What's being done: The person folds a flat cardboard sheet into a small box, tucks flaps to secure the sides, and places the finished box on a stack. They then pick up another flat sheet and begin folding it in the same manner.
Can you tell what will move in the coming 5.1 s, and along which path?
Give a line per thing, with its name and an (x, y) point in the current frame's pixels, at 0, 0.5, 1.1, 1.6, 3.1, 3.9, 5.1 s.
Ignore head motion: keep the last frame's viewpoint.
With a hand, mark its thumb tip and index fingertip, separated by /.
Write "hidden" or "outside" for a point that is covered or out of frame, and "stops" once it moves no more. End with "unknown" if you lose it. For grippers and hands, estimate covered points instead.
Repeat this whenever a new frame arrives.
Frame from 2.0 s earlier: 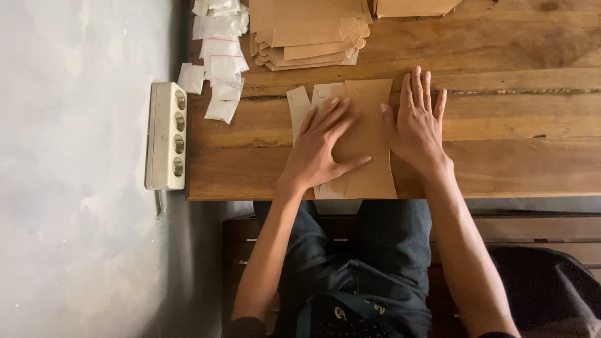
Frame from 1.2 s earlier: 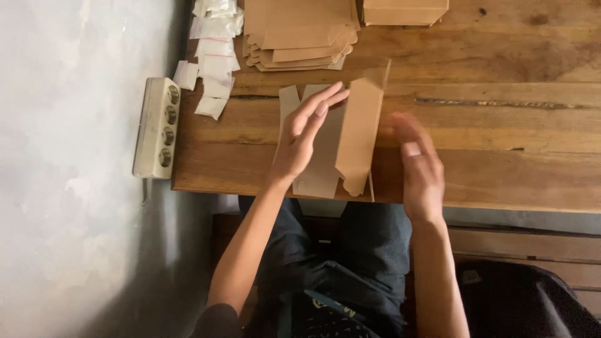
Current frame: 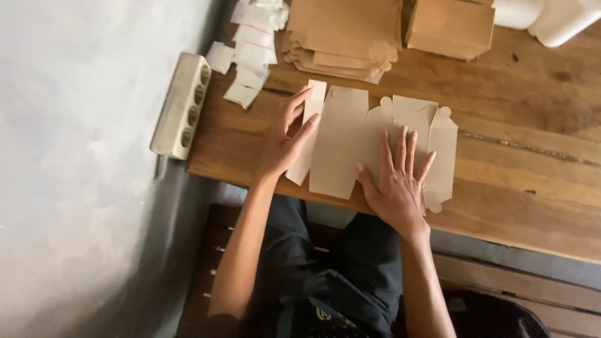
die-cut cardboard box sheet: (371, 148) (371, 146) (404, 151) (407, 154) (401, 157) stops
left hand: (319, 119)/(312, 89) (314, 128)/(290, 87) (352, 133)/(374, 121) (374, 179)/(385, 152) (356, 171)/(351, 119) (364, 124)/(354, 70) (362, 147)/(353, 94)
right hand: (358, 166)/(384, 133) (358, 169)/(360, 144) (427, 158)/(428, 134) (429, 172)/(423, 154) (394, 179)/(408, 149) stops

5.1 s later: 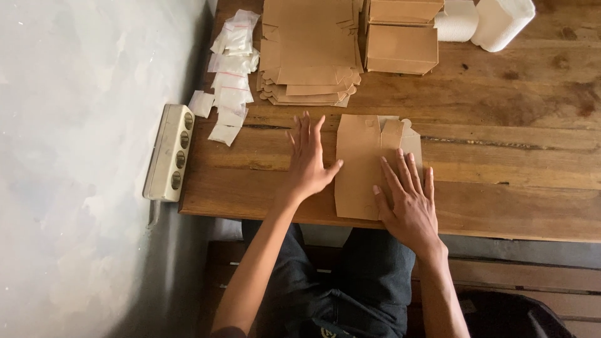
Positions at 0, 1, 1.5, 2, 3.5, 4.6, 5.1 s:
die-cut cardboard box sheet: (377, 168) (379, 168) (378, 169) (378, 168) (378, 172) (342, 170) (326, 168)
left hand: (340, 163)/(323, 116) (339, 186)/(322, 145) (340, 148)/(326, 105) (339, 175)/(328, 122) (369, 189)/(354, 142) (272, 151)/(267, 114) (356, 233)/(357, 184)
right hand: (374, 189)/(381, 159) (374, 190)/(382, 161) (374, 189)/(382, 159) (374, 190)/(382, 159) (404, 184)/(397, 170) (391, 192)/(390, 171) (410, 204)/(396, 185)

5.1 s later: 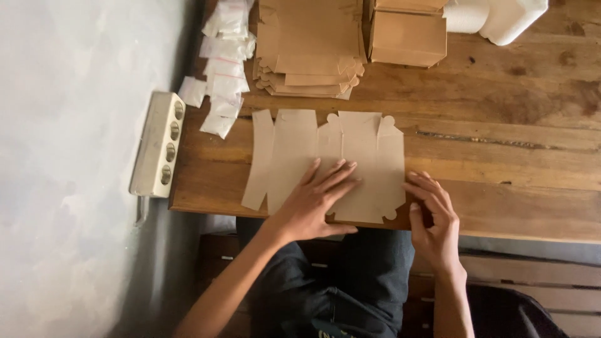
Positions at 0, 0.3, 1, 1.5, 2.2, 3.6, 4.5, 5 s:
die-cut cardboard box sheet: (329, 164) (325, 164) (333, 146) (334, 132) stops
left hand: (358, 233)/(361, 182) (351, 227)/(354, 188) (356, 159)/(357, 164) (368, 145)/(373, 144) (361, 134)/(365, 131) (371, 140)/(375, 135) (372, 151)/(372, 137) (343, 187)/(355, 121)
right hand: (415, 204)/(402, 185) (402, 213)/(389, 195) (395, 185)/(395, 183) (386, 153)/(395, 150) (408, 147)/(405, 133) (384, 152)/(384, 145) (379, 158)/(386, 153) (383, 133)/(389, 132)

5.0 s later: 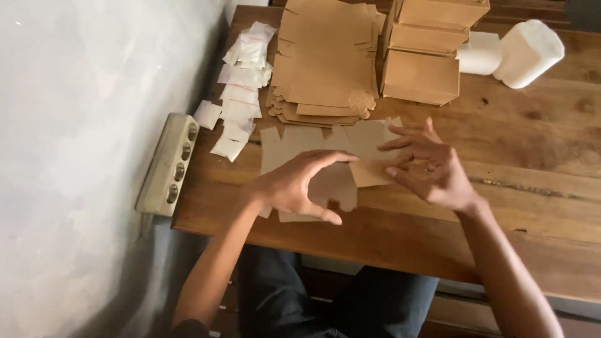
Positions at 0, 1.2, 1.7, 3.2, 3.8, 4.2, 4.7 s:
die-cut cardboard box sheet: (333, 164) (347, 154) (348, 157) (361, 152) (361, 159) (381, 103) (367, 90)
left hand: (342, 225)/(359, 158) (365, 177)/(370, 158) (369, 183)/(376, 163) (381, 176)/(386, 155) (378, 178)/(384, 168) (380, 156)/(373, 153) (327, 128)/(332, 127)
right hand: (387, 171)/(393, 171) (396, 152)/(397, 166) (394, 153)/(396, 164) (404, 146)/(404, 156) (403, 150)/(401, 159) (468, 118)/(457, 84) (432, 126)/(441, 103)

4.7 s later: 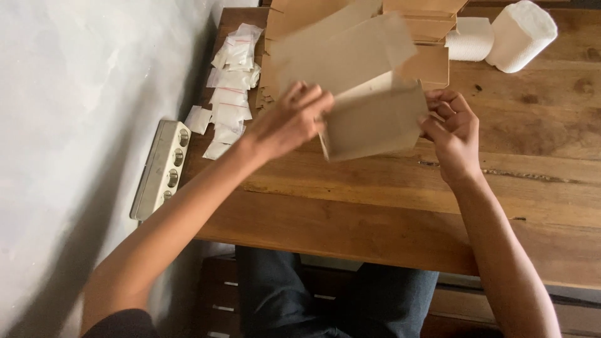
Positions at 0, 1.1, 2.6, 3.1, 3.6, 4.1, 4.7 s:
die-cut cardboard box sheet: (352, 84) (378, 108) (394, 119) stops
left hand: (315, 125)/(320, 124) (319, 102)/(318, 84) (329, 142)/(330, 137) (337, 145)/(334, 140) (343, 150)/(333, 146) (346, 152)/(332, 145) (348, 153)/(329, 149)
right hand: (421, 117)/(428, 92) (363, 165)/(357, 163) (358, 134)/(352, 135) (353, 134)/(350, 133) (354, 136)/(349, 139) (354, 138)/(349, 141) (351, 141)/(346, 144)

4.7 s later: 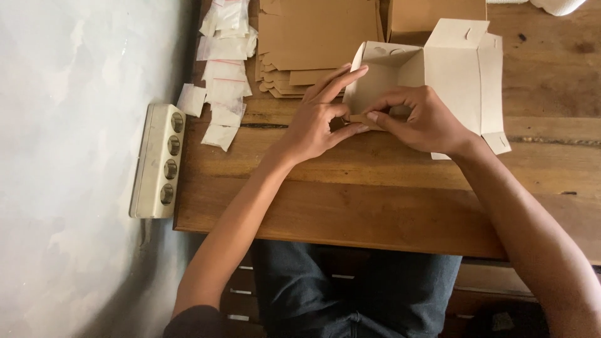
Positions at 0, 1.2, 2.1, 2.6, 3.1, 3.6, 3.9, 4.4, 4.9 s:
die-cut cardboard box sheet: (424, 86) (425, 89) (409, 87) (405, 81) (409, 91) (411, 97) stops
left hand: (367, 130)/(344, 127) (369, 136)/(355, 134) (363, 121)/(351, 116) (364, 113)/(363, 109) (369, 127)/(373, 123) (370, 130)/(368, 128) (373, 132)/(374, 130) (373, 131)/(376, 128) (374, 128)/(373, 121)
right hand: (372, 116)/(366, 121) (372, 130)/(373, 126) (401, 116)/(396, 113) (407, 114)/(402, 106) (399, 129)/(388, 94) (388, 135)/(380, 125) stops

